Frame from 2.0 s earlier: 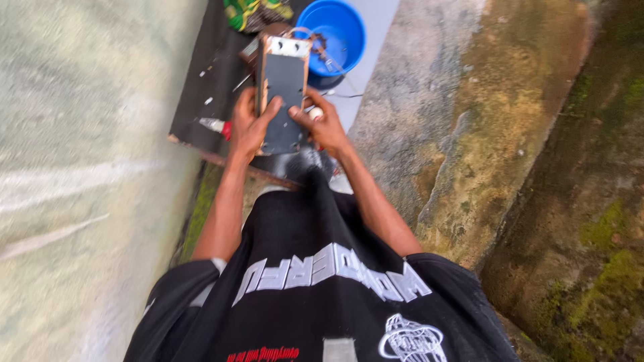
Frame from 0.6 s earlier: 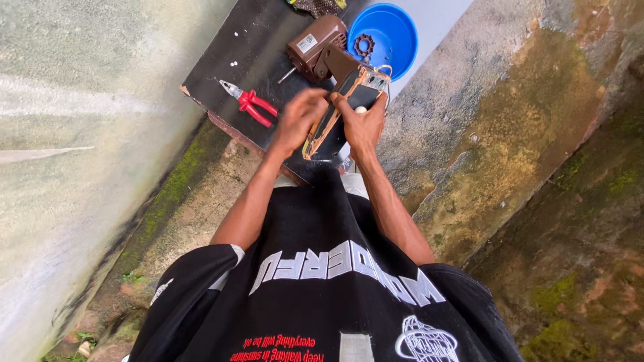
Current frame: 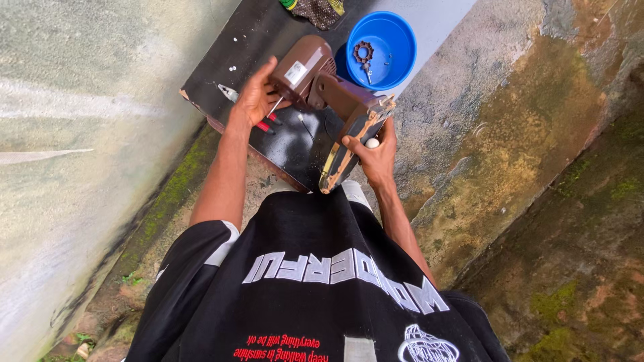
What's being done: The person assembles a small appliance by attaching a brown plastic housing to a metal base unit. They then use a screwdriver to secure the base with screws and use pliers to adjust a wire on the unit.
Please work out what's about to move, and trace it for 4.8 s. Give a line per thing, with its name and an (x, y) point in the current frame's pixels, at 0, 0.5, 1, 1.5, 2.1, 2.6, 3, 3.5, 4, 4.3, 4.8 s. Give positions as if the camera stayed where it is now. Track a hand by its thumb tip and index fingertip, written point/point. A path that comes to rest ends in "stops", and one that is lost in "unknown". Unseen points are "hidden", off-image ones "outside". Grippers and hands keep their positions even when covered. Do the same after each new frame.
brown fan motor with base: (337, 103) (309, 82) (268, 58) (282, 47) (309, 21) (314, 10) (325, 24) (324, 40) (311, 43) (329, 22) (329, 22)
red and white screwdriver: (371, 146) (354, 148) (336, 111) (339, 95) (328, 78) (354, 78) (382, 34) (395, 9) outside outside (482, 48)
green and yellow patterned cloth: (314, 11) (314, 11) (314, 11) (314, 11) (314, 11) (314, 11) (314, 11) outside outside outside outside
left hand: (271, 61)/(281, 71) (250, 66)/(248, 45) (251, 53)/(205, 26) (284, 26)/(230, 7) (335, 11)/outside (332, 44)/(278, 12) (338, 92)/(300, 62) (339, 88)/(311, 66) (333, 93)/(305, 68) (290, 82)/(273, 75) (389, 2)/outside
right hand: (346, 139)/(367, 112) (358, 106)/(353, 95) (319, 85)/(327, 73) (317, 68)/(332, 43) (313, 82)/(328, 52) (339, 55)/(344, 52) outside outside outside outside (462, 4)/(468, 2)

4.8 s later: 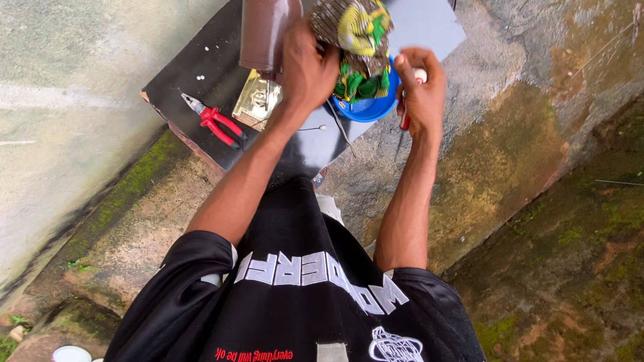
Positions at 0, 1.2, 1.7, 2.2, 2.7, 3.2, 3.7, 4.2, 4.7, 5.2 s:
red and white screwdriver: (406, 113) (380, 121) (386, 98) (361, 55) (350, 50) (298, 71) stops
red-handled pliers: (209, 117) (209, 117) (209, 117) (209, 117) (214, 99) (209, 106) (204, 128) (215, 136) (206, 137) (211, 137)
green and yellow patterned cloth: (354, 45) hidden (331, 8) (331, 8) (331, 8) (331, 8) hidden hidden hidden hidden
blue plastic bowl: (366, 99) (358, 68) (354, 52) (341, 56) stops
right hand: (397, 59)/(404, 55) (373, 91)/(376, 95) (369, 66)/(382, 62) (363, 64)/(370, 46) (357, 57)/(369, 37) (277, 90)/(281, 105) (250, 101)/(242, 110) (256, 104)/(235, 103) (241, 110)/(233, 111) (236, 118)/(232, 117)

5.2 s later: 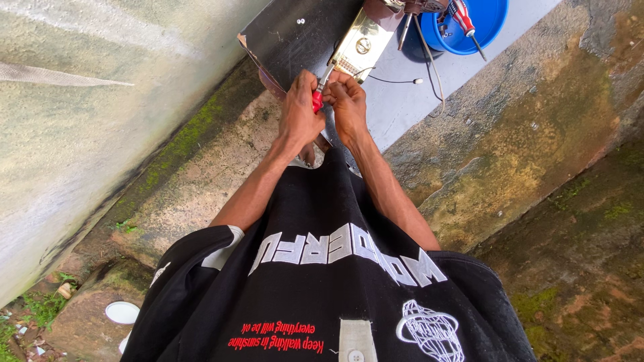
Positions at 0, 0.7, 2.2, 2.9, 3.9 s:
red-handled pliers: (319, 96) (320, 97) (295, 49) (279, 63) (279, 63)
small white caps: (300, 21) (300, 21) (300, 21) hidden (349, 67)
left hand: (319, 109)/(315, 87) (317, 104)/(317, 75) (306, 50)/(278, 30) (284, 13)/(281, 12) (340, 64)/(348, 63)
right hand: (331, 80)/(326, 80) (337, 83)/(330, 78) (351, 93)/(347, 86) (356, 97)/(354, 93) (386, 84)/(372, 72)

